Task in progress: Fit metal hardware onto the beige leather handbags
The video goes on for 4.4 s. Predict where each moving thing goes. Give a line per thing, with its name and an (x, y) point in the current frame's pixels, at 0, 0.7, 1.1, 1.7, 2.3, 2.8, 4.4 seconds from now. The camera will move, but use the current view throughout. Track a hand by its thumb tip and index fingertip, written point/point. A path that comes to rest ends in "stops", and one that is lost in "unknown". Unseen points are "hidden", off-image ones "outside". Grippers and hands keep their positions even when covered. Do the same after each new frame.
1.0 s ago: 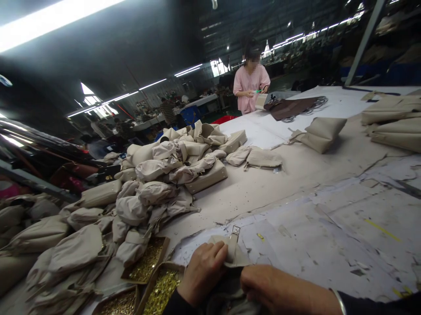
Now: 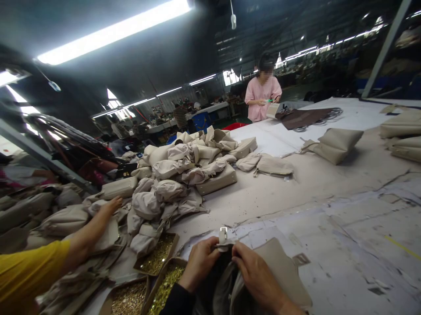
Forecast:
left hand: (221, 250)/(223, 251) (220, 245)/(222, 242) (223, 236)/(220, 243) (230, 242)/(228, 252) (231, 242)/(230, 253) (230, 243)/(231, 253) (222, 257)/(227, 253)
right hand: (236, 255)/(234, 258) (227, 242)/(225, 245) (230, 250)/(227, 256) (236, 251)/(236, 254) (234, 252)/(236, 255) (235, 252)/(235, 255) (224, 245)/(226, 251)

